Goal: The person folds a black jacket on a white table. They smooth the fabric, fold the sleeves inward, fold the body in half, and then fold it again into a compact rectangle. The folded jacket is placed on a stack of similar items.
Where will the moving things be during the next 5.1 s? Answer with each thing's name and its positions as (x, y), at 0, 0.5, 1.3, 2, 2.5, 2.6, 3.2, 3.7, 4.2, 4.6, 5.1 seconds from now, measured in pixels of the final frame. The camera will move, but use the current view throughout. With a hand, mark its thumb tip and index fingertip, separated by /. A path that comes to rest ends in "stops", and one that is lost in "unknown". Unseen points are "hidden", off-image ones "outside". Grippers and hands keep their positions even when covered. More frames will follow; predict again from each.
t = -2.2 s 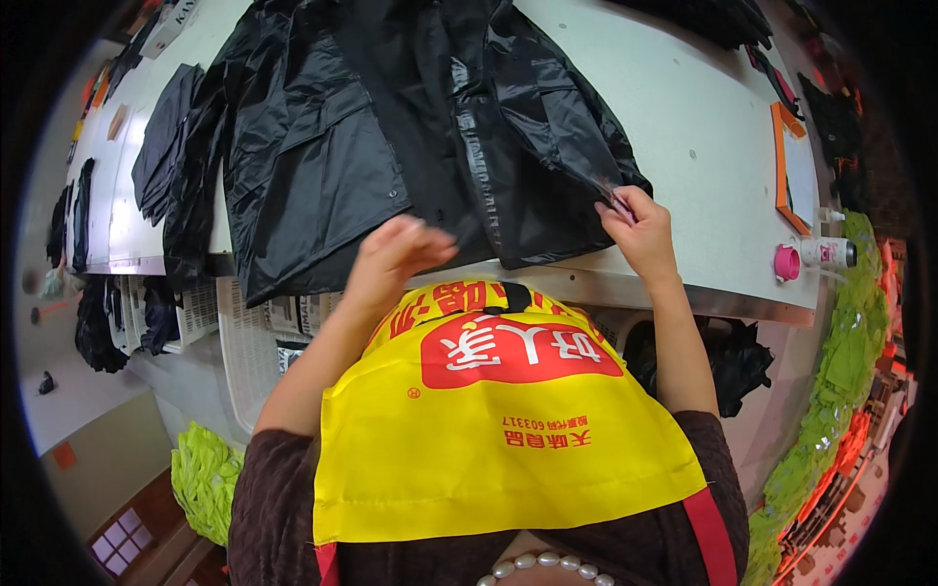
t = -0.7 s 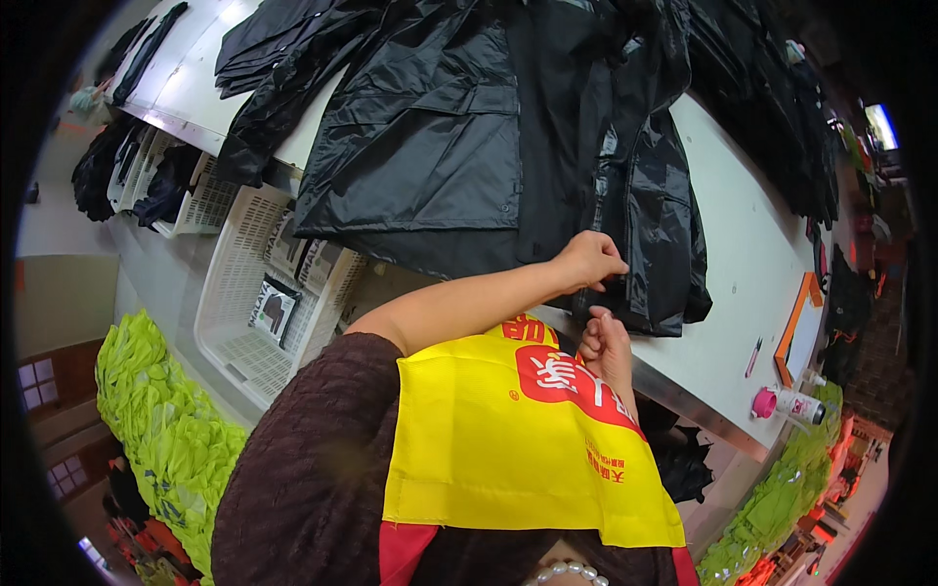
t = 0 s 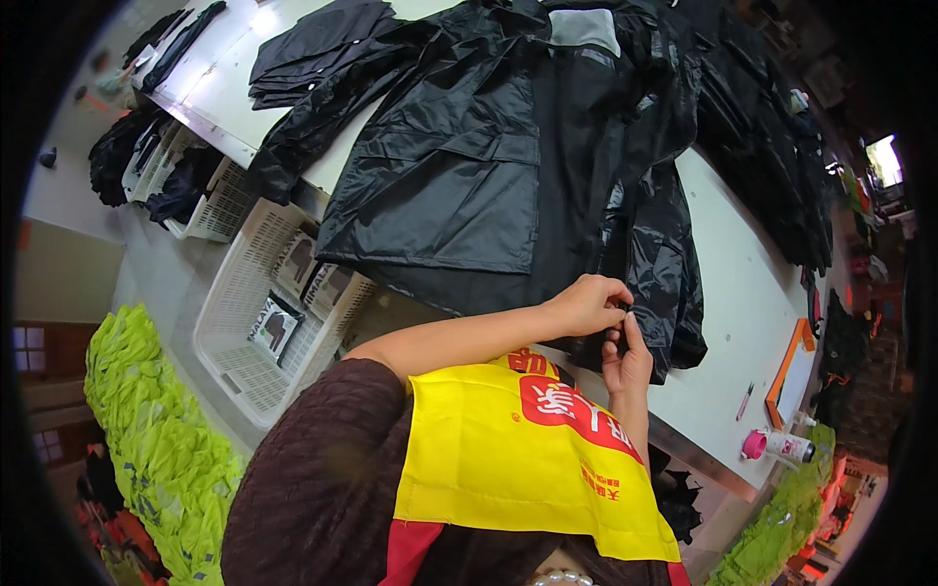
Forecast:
black jacket: (550, 176) (535, 191) (528, 177) (543, 191) (553, 196) (554, 196) (555, 198) (551, 198) (566, 174) (563, 185) (490, 158)
left hand: (623, 316)/(626, 303) (512, 292)/(519, 256) (482, 297)/(478, 313) (552, 262)/(556, 269) (577, 264)/(579, 274) (576, 264)/(579, 272) (579, 268)/(582, 272) (570, 275)/(575, 282) (556, 280)/(557, 287) (514, 338)/(497, 347) (382, 199)/(363, 205)
right hand: (634, 314)/(624, 315) (685, 302)/(676, 295) (542, 231)/(538, 232) (592, 271)/(586, 271) (586, 293)/(583, 291) (586, 291)/(585, 290) (587, 294)/(589, 291) (580, 312)/(570, 320) (577, 301)/(577, 296) (643, 176)/(647, 170) (535, 389)/(537, 384)

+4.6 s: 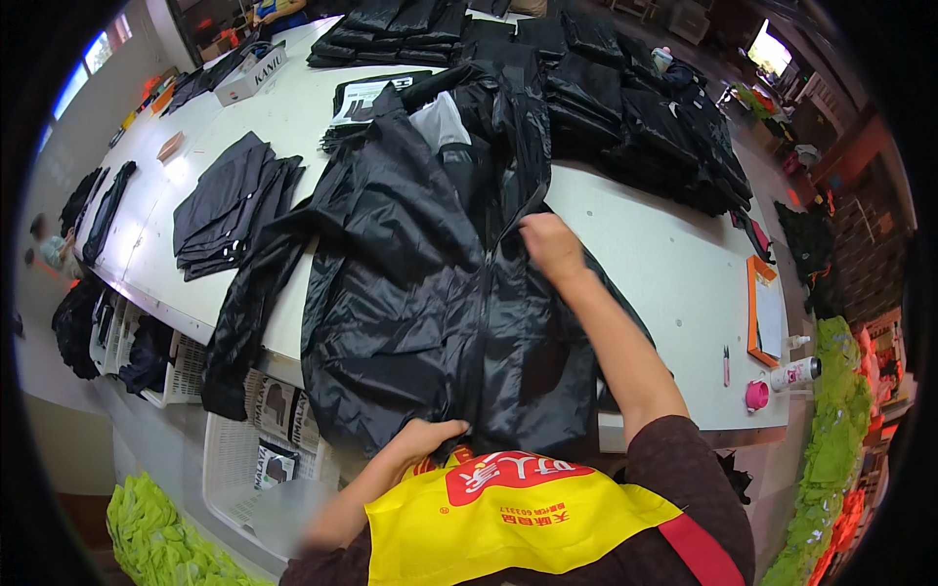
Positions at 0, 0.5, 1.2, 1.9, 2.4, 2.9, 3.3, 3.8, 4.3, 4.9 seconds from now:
black jacket: (454, 278) (392, 272) (412, 282) (485, 316) (485, 319) (461, 319) (457, 310) (474, 310) (494, 311) (507, 303)
left hand: (467, 426)/(459, 437) (319, 342)/(306, 351) (305, 375)/(283, 368) (342, 283)/(331, 271) (315, 300)/(308, 300) (316, 294)/(318, 303) (330, 295)/(315, 308) (327, 298)/(313, 309) (326, 295)/(313, 306) (547, 337)/(553, 302)
right hand: (524, 231)/(526, 224) (514, 455)/(514, 450) (548, 214)/(564, 206) (672, 332)/(674, 336) (708, 313)/(717, 308) (570, 346)/(560, 336) (447, 324)/(454, 316) (437, 319)/(436, 315) (669, 298)/(672, 296) (646, 312)/(641, 301)

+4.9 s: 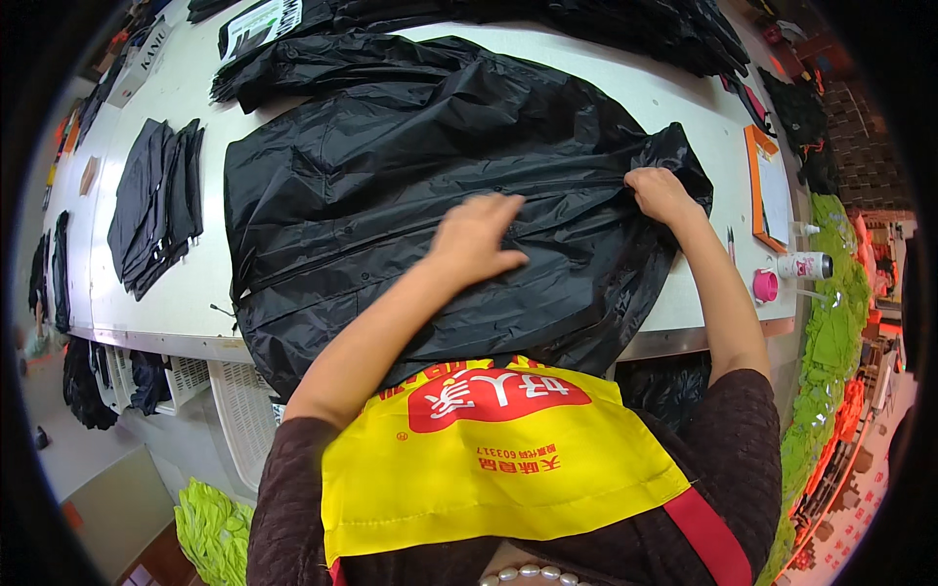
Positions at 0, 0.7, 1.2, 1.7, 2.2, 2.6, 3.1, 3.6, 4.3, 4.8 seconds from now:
black jacket: (462, 205) (467, 211) (465, 217) (421, 219) (388, 221) (383, 220) (381, 222) (427, 215) (419, 212) (296, 363)
left hand: (517, 243)/(517, 199) (496, 196)/(491, 190) (494, 199)/(479, 193) (383, 241)/(373, 234) (252, 275)/(248, 267) (251, 279)/(247, 277) (253, 281)/(246, 285) (241, 284)/(224, 278) (455, 293)/(453, 268) (170, 562)/(158, 541)
right hand: (638, 194)/(629, 181) (628, 182)/(628, 177) (625, 178)/(633, 176) (457, 213)/(452, 181) (366, 223)/(368, 220) (367, 228)/(374, 217) (371, 230)/(380, 221) (599, 202)/(613, 182) (566, 297)/(548, 273) (466, 110)/(456, 98)

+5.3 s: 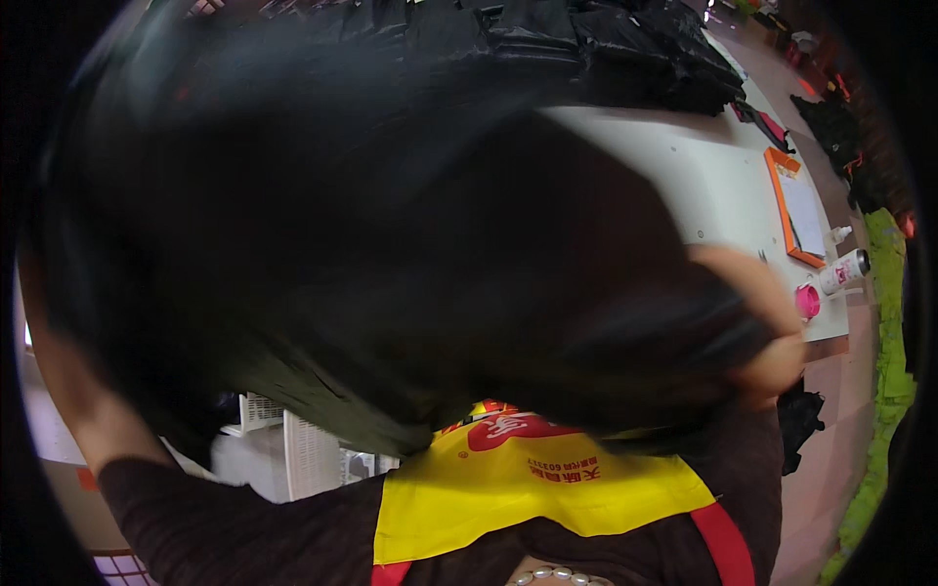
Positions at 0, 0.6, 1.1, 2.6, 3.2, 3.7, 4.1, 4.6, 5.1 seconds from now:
black jacket: (396, 256) (560, 230) (552, 231) (558, 249) (568, 251) (557, 254) (545, 259) (537, 257) (531, 252)
left hand: (153, 64)/(152, 59) (468, 276)/(444, 248) (403, 271)/(398, 255) (373, 308)/(357, 307) (442, 292)/(428, 273) (616, 383)/(638, 359) (622, 388)/(643, 343) (439, 323)/(430, 302) (403, 278)/(411, 283)
right hand: (742, 454)/(726, 477) (760, 376)/(755, 361) (734, 428)/(728, 402) (725, 348)/(736, 342) (680, 374)/(723, 358) (644, 406)/(664, 400) (702, 340)/(684, 340) (597, 329)/(614, 295) (640, 332)/(636, 315)

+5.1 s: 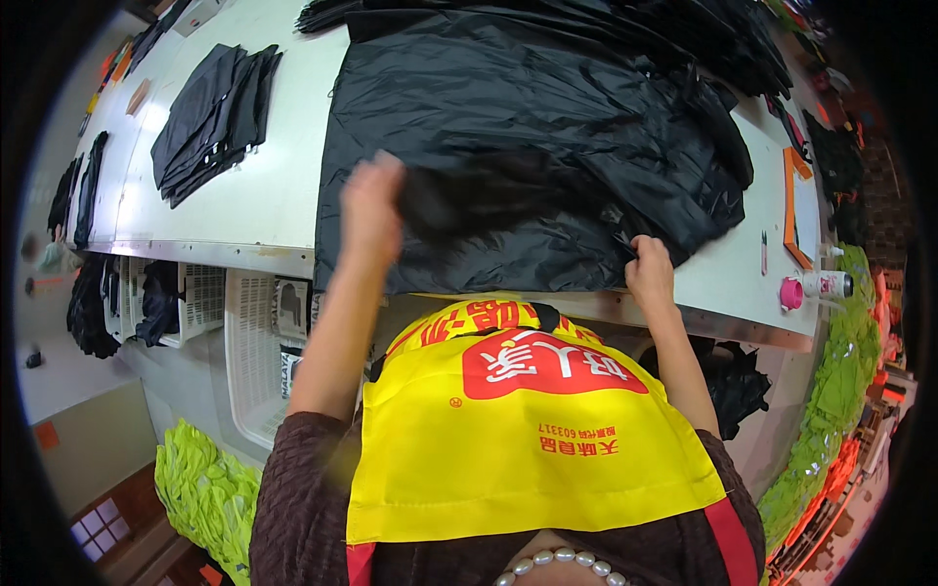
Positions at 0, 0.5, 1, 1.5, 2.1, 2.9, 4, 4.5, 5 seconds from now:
black jacket: (528, 154) (527, 172) (524, 173) (520, 167) (518, 165) (531, 175) (528, 164) (527, 177) (538, 166)
left hand: (379, 163)/(389, 171) (331, 239)/(335, 248) (338, 266)/(338, 252) (344, 233)/(333, 245) (347, 303)/(348, 257) (324, 177)/(319, 176) (340, 219)/(325, 231) (464, 296)/(469, 249) (448, 272)/(456, 249)
right hand: (639, 263)/(638, 246) (684, 235)/(688, 222) (684, 192)/(694, 179) (599, 286)/(624, 230) (682, 257)/(668, 225) (686, 258)/(688, 262) (676, 261)/(689, 254) (564, 316)/(562, 277) (583, 289)/(576, 266)

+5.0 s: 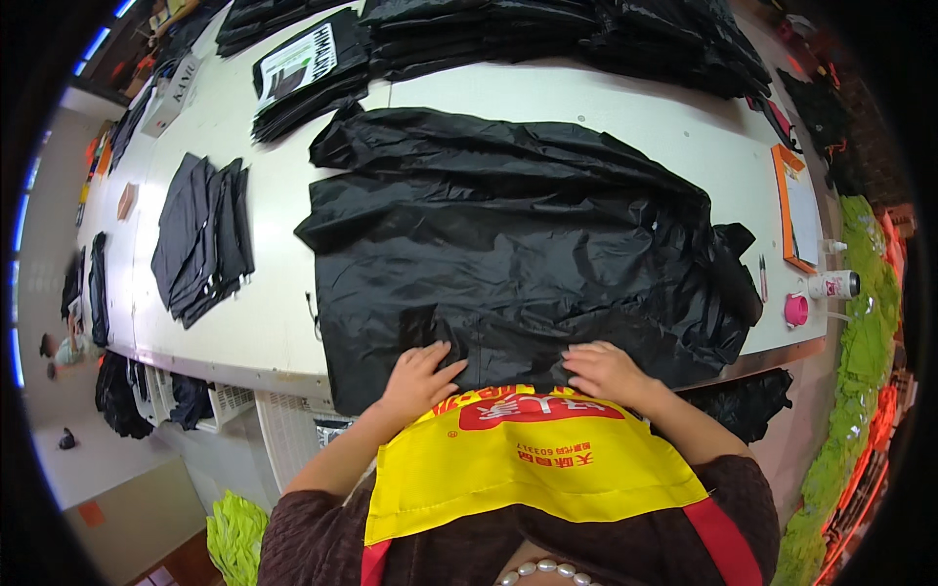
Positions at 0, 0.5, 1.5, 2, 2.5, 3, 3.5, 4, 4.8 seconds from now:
black jacket: (520, 256) (480, 249) (511, 206) (515, 240) (522, 196) (526, 244) (490, 250) (479, 246) (514, 251)
left hand: (450, 387)/(454, 365) (322, 213)/(309, 222) (383, 161)/(372, 146) (425, 156)/(407, 144) (330, 18)/(333, 19) (362, 243)/(349, 226) (335, 252)/(334, 231) (292, 212)/(296, 207) (350, 210)/(341, 189)
right hand: (578, 378)/(568, 359) (618, 187)/(627, 138) (663, 150)/(688, 156) (695, 152)/(708, 161) (716, 143)/(719, 136) (664, 197)/(666, 182) (612, 194)/(634, 156) (611, 194)/(634, 154) (677, 198)/(697, 178)

